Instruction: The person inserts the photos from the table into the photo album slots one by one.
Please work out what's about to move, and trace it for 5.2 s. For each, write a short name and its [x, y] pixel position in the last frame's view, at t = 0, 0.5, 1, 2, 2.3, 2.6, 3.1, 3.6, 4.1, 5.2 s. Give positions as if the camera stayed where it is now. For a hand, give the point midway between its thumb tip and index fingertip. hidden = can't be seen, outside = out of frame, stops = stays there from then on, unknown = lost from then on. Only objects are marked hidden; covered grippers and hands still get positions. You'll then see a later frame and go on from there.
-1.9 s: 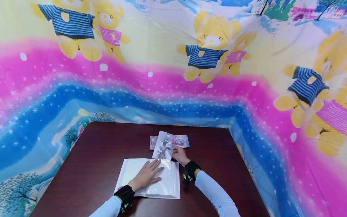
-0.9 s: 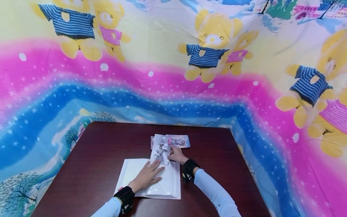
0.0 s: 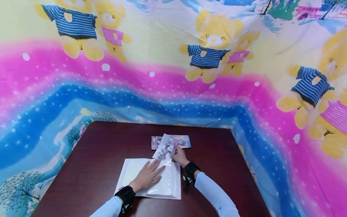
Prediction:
white photo of a grey cat: [165, 149] [165, 148] [163, 151] [162, 155] [162, 158] [162, 162] [161, 166] [161, 169] [161, 171] hidden
left hand: [163, 172] [162, 171] [162, 172] [165, 188] [165, 188] [166, 188] [166, 188] [166, 188] [166, 187] [154, 160]
right hand: [172, 152] [172, 151] [171, 149] [169, 147] [169, 150] [167, 152] [165, 157] [166, 159] [166, 160] [154, 157]

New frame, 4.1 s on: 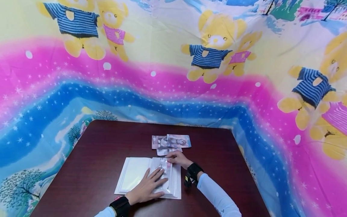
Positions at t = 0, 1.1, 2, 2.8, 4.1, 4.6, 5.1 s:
pink and blue kitten photo: [179, 141] [179, 141] [179, 141] [179, 141] [170, 156] [167, 165] [165, 165]
left hand: [166, 187] [155, 160] [135, 166] [164, 182] [156, 171] [153, 166] [154, 165]
right hand: [167, 159] [155, 156] [171, 165] [190, 147] [183, 149] [178, 153] [174, 156]

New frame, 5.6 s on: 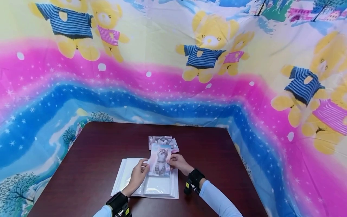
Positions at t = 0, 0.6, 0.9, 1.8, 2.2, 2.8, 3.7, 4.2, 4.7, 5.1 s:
pink and blue kitten photo: [160, 160] [166, 144] [165, 142] [162, 147] [163, 147] [163, 148] [163, 148] [164, 150] [161, 152] [161, 153]
left hand: [149, 164] [157, 173] [158, 173] [157, 173] [157, 173] [158, 172] [157, 172] [157, 172] [157, 173] [159, 189]
right hand: [167, 161] [173, 148] [172, 148] [169, 153] [171, 153] [170, 151] [170, 152] [170, 154] [168, 147] [169, 141]

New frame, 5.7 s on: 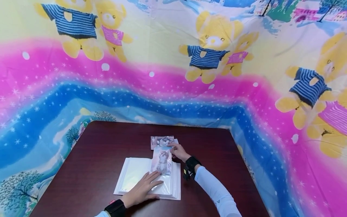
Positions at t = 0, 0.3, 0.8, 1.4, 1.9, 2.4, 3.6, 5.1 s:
pink and blue kitten photo: [162, 162] [161, 165] [162, 171] [161, 171] hidden hidden hidden hidden
mauve photo of a grey and white cat: [162, 142] [162, 142] [162, 142] [162, 142] [162, 142] [162, 142] [162, 142] [170, 156]
left hand: [161, 190] [162, 188] [164, 187] [163, 180] [147, 153] [136, 164] [164, 183] [151, 161]
right hand: [169, 148] [168, 151] [168, 155] [169, 151] [146, 162] [158, 164] [175, 151] [180, 150]

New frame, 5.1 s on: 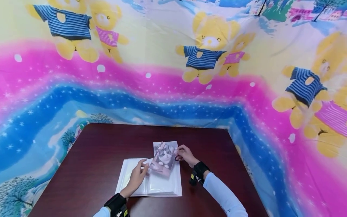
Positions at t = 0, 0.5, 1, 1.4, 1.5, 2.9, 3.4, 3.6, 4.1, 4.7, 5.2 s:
mauve photo of a grey and white cat: [164, 160] [163, 162] [163, 160] [165, 149] [167, 146] [164, 143] [164, 147] [164, 147] [161, 149] [160, 155] [161, 157]
left hand: [149, 163] [153, 168] [153, 166] [153, 165] [155, 167] [162, 176] [162, 176] [162, 176] [163, 181] [162, 189] [162, 189]
right hand: [177, 151] [173, 153] [170, 159] [173, 157] [174, 155] [167, 152] [170, 154] [169, 153] [170, 145] [169, 144] [169, 147]

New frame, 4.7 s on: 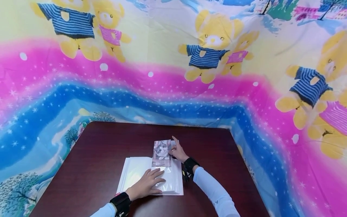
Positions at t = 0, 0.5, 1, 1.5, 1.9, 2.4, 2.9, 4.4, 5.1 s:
mauve photo of a grey and white cat: [162, 154] [163, 156] [163, 157] [162, 165] [162, 171] [158, 170] hidden hidden hidden
left hand: [163, 188] [163, 188] [163, 188] [164, 187] [164, 188] [163, 164] [137, 156] [159, 181] [156, 176]
right hand: [171, 144] [170, 146] [170, 147] [169, 152] [168, 156] [165, 150] [161, 162] [178, 150] [181, 146]

